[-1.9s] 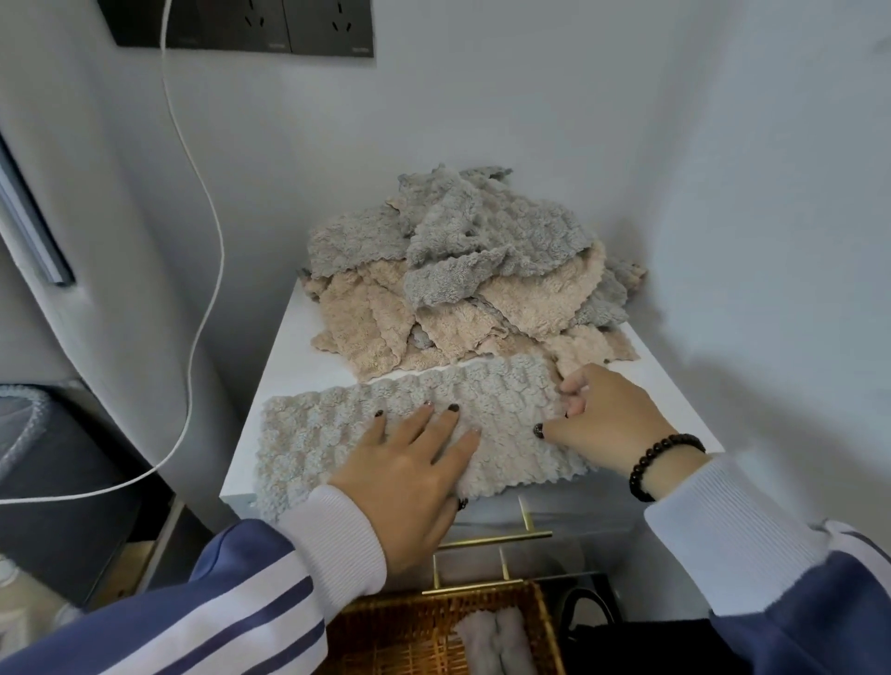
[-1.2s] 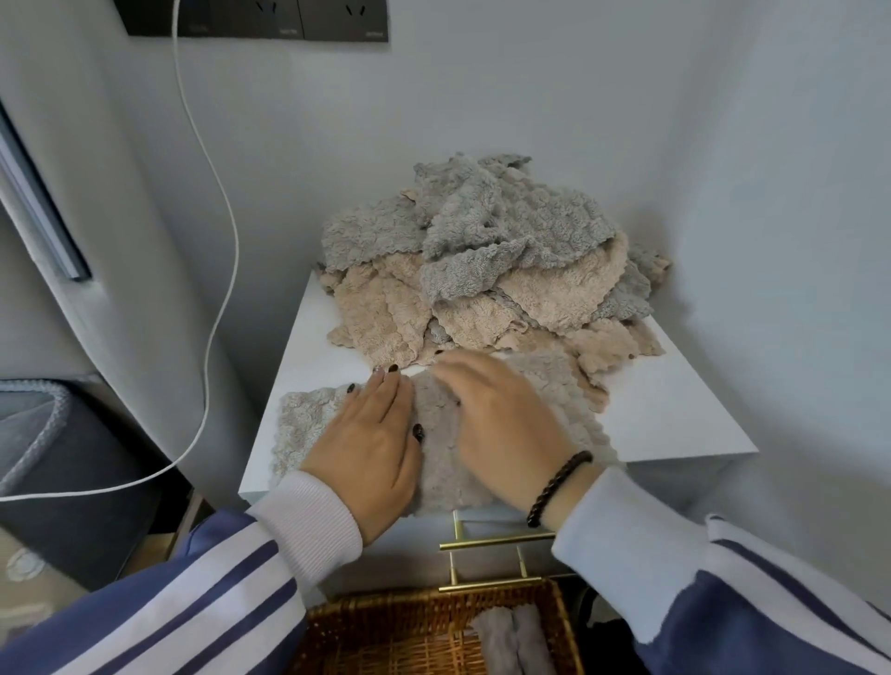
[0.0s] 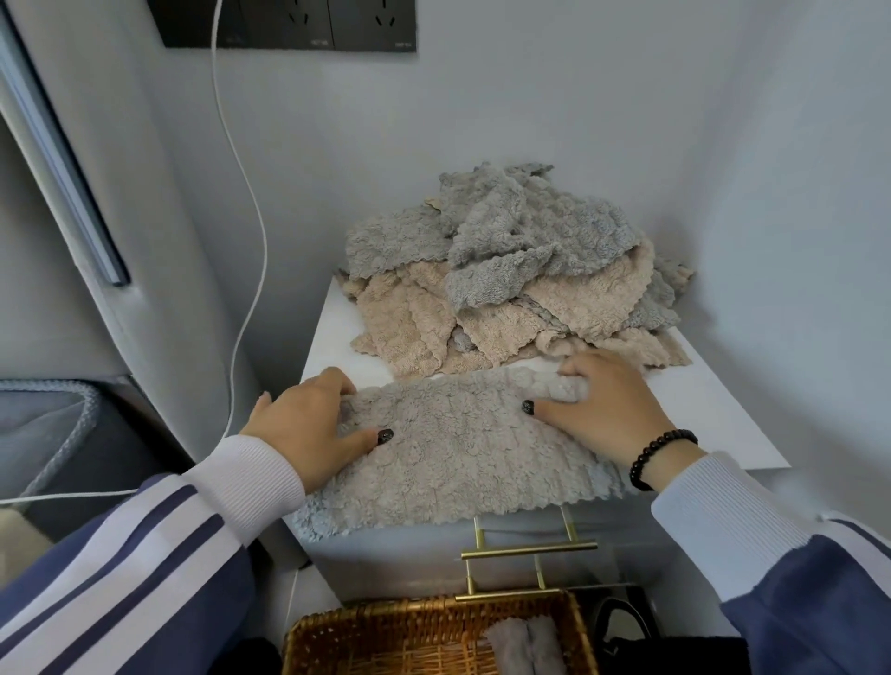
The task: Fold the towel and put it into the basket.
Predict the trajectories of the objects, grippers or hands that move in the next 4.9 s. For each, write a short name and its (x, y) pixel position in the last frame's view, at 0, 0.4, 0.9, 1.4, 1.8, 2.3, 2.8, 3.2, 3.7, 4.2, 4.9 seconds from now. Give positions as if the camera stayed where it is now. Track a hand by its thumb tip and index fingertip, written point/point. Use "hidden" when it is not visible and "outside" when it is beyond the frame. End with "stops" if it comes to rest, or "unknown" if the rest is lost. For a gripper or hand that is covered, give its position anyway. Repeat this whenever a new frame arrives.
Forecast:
gray textured towel: (457, 448) (480, 458) (496, 433) (552, 569) (472, 305) (503, 451) (464, 505) (458, 469) (456, 466) (449, 438) (427, 433)
left hand: (388, 424)/(355, 393) (505, 418)/(509, 341) (493, 378)/(467, 355) (490, 387)/(491, 392) (445, 116)/(453, 105) (439, 500)/(441, 462) (405, 512)/(418, 510) (394, 410)/(376, 438) (395, 398)/(374, 400) (391, 368)/(376, 357) (437, 459)/(417, 383)
right hand: (522, 402)/(549, 379) (514, 395)/(520, 346) (556, 418)/(552, 374) (590, 425)/(557, 359) (540, 104)/(551, 109) (569, 438)/(595, 407) (496, 505)/(499, 443) (471, 397)/(489, 398) (478, 384)/(518, 405) (469, 359)/(491, 345) (441, 410)/(426, 368)

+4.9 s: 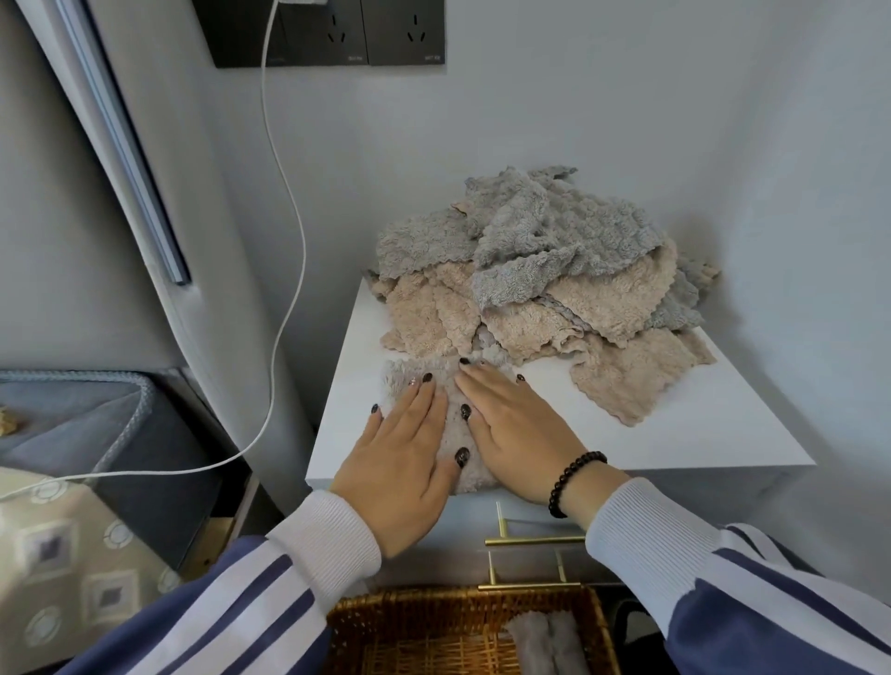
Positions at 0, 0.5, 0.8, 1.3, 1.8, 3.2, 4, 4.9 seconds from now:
left hand: (463, 448)/(444, 377) (416, 473)/(444, 439) (405, 455)/(434, 436) (402, 492)/(433, 419) (409, 480)/(429, 434) (412, 400)/(391, 423) (442, 423)/(443, 383) (448, 488)/(431, 387)
right hand: (467, 402)/(453, 363) (471, 486)/(460, 423) (494, 472)/(473, 424) (479, 508)/(455, 425) (534, 511)/(498, 438) (487, 386)/(521, 392) (469, 378)/(455, 365) (458, 482)/(465, 374)

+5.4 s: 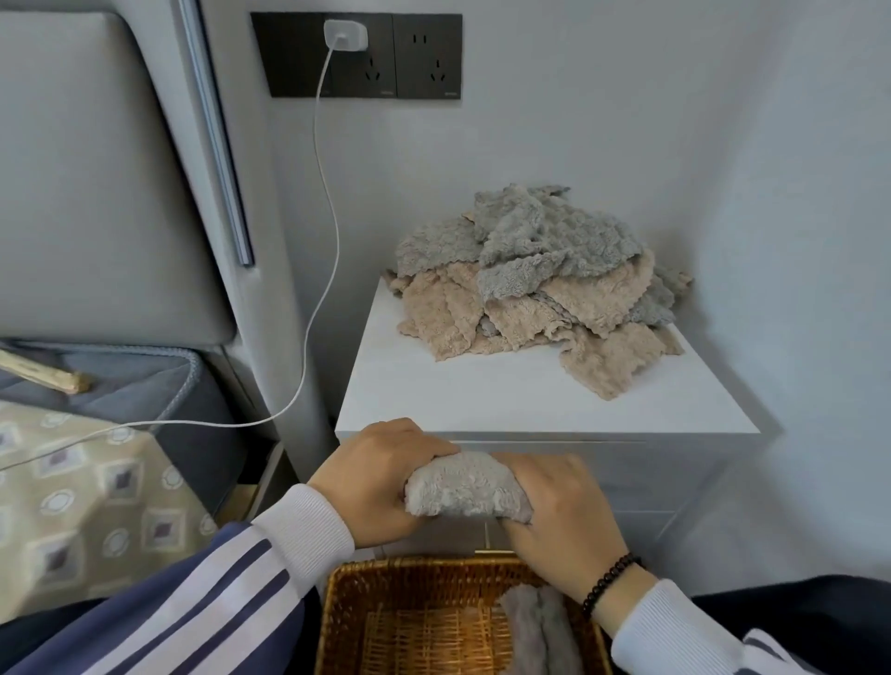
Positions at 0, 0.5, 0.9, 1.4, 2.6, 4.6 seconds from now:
gray textured towel: (468, 487) (497, 566) (471, 634) (455, 654) (495, 641) (506, 619)
left hand: (449, 496)/(464, 459) (463, 538)/(460, 522) (463, 598)/(484, 538) (455, 643)/(443, 634) outside/(497, 618) (473, 548)/(478, 548)
right hand: (499, 511)/(485, 463) (495, 596)/(491, 613) (473, 641)/(473, 658) (509, 619)/(507, 635) (504, 604)/(504, 611) (538, 615)/(543, 598)

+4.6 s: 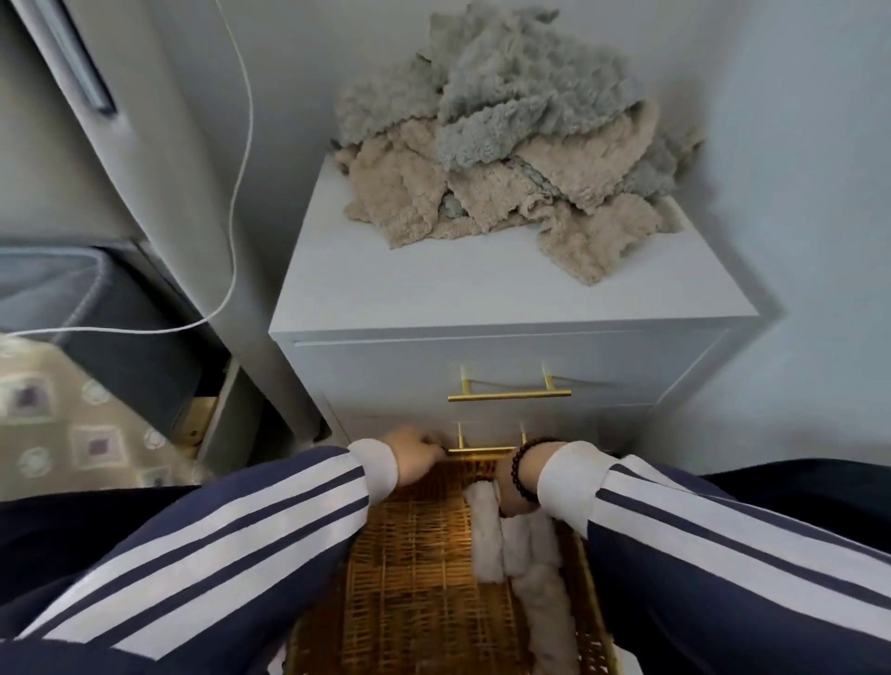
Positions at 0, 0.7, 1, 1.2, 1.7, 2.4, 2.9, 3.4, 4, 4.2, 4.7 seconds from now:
beige textured towel: (596, 235) (596, 235) (576, 253) (577, 253) (561, 174) (455, 246) (416, 289) (431, 301) (450, 320) (441, 326) (487, 294)
left hand: (441, 449)/(448, 449) (395, 320)/(426, 308) (434, 298)/(465, 288) (467, 290)/(500, 275) (534, 265)/(496, 170) (416, 158)/(424, 156) (331, 191)/(341, 195) (360, 171)/(371, 161) (396, 188)/(407, 183) (419, 193)/(399, 186) (394, 178)/(402, 182)
right hand: (506, 508)/(513, 491) (486, 303)/(490, 307) (579, 225)/(613, 207) (597, 248)/(630, 218) (617, 81)/(640, 9) (506, 164)/(514, 114) (458, 253)/(467, 209) (453, 202)/(462, 204) (451, 212)/(428, 168) (436, 205)/(410, 159) (569, 191)/(576, 178)

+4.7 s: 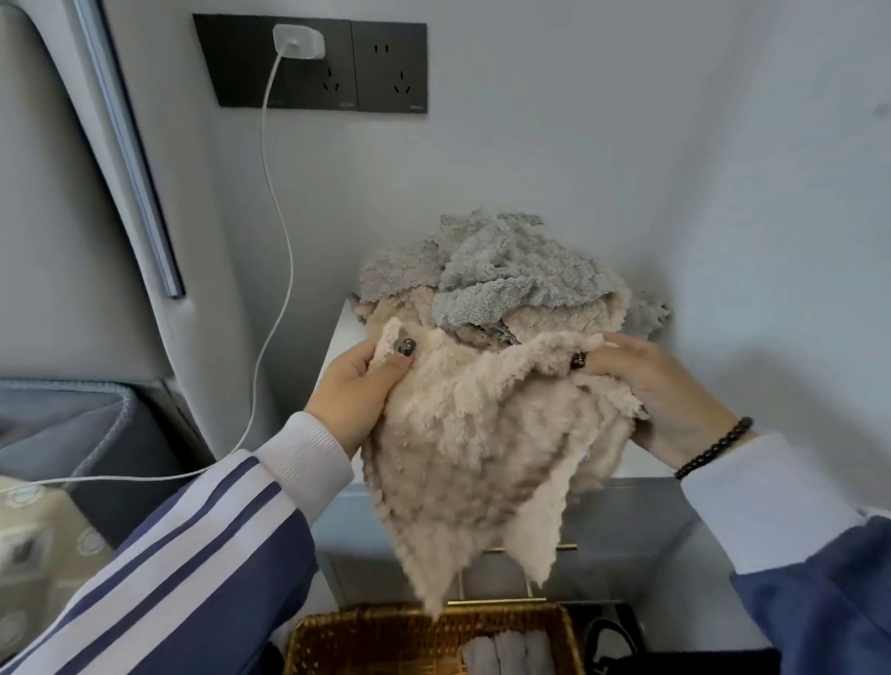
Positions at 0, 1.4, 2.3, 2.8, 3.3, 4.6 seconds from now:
beige textured towel: (490, 438) (445, 445) (436, 411) (439, 439) (434, 445) (447, 416)
left hand: (410, 347)/(418, 349) (326, 354)/(333, 365) (328, 310)/(344, 323) (329, 410)/(332, 372) (346, 442)/(341, 375) (337, 424)/(345, 388)
right hand: (565, 369)/(571, 358) (524, 368)/(557, 382) (548, 321)/(548, 332) (551, 435)/(557, 404) (531, 449)/(521, 413) (556, 393)/(548, 370)

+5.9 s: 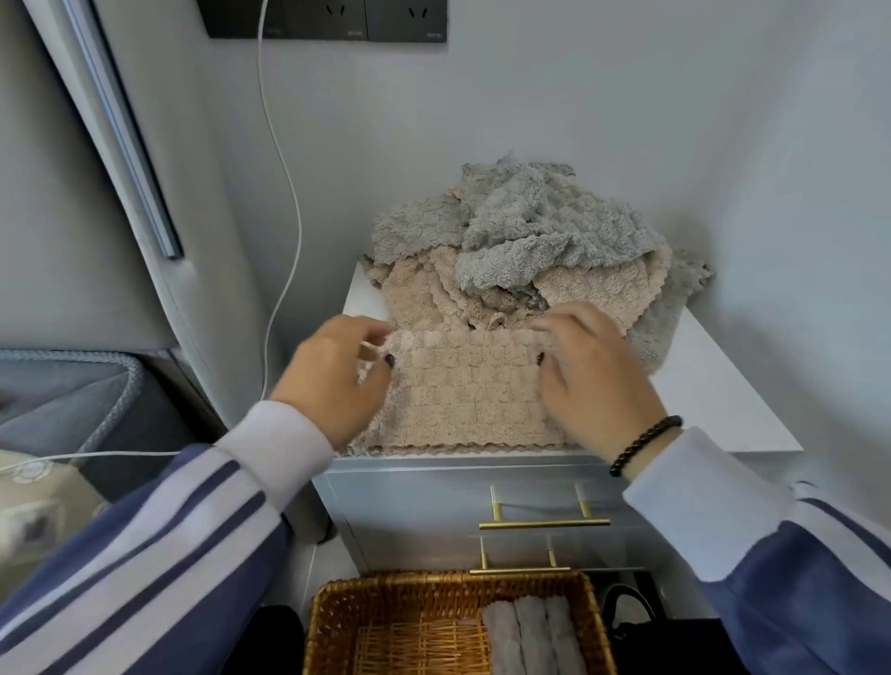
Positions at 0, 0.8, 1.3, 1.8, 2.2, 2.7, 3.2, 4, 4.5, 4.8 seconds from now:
beige textured towel: (466, 392) (462, 394) (474, 393) (480, 389) (504, 390) (530, 392) (515, 396) (515, 450) (509, 410) (465, 405)
left hand: (384, 354)/(394, 322) (457, 390)/(420, 329) (405, 366)/(360, 325) (386, 374)/(354, 341) (395, 360)/(393, 356) (433, 392)/(450, 381) (477, 337)/(507, 343) (501, 442)/(521, 391) (477, 419)/(470, 376) (421, 352)/(397, 347)
right hand: (544, 355)/(531, 319) (475, 383)/(497, 329) (536, 366)/(557, 330) (568, 354)/(601, 340) (608, 311)/(620, 292) (607, 298)/(607, 283) (521, 347)/(529, 320) (530, 373)/(523, 339) (548, 332)/(550, 331) (509, 376)/(525, 360)

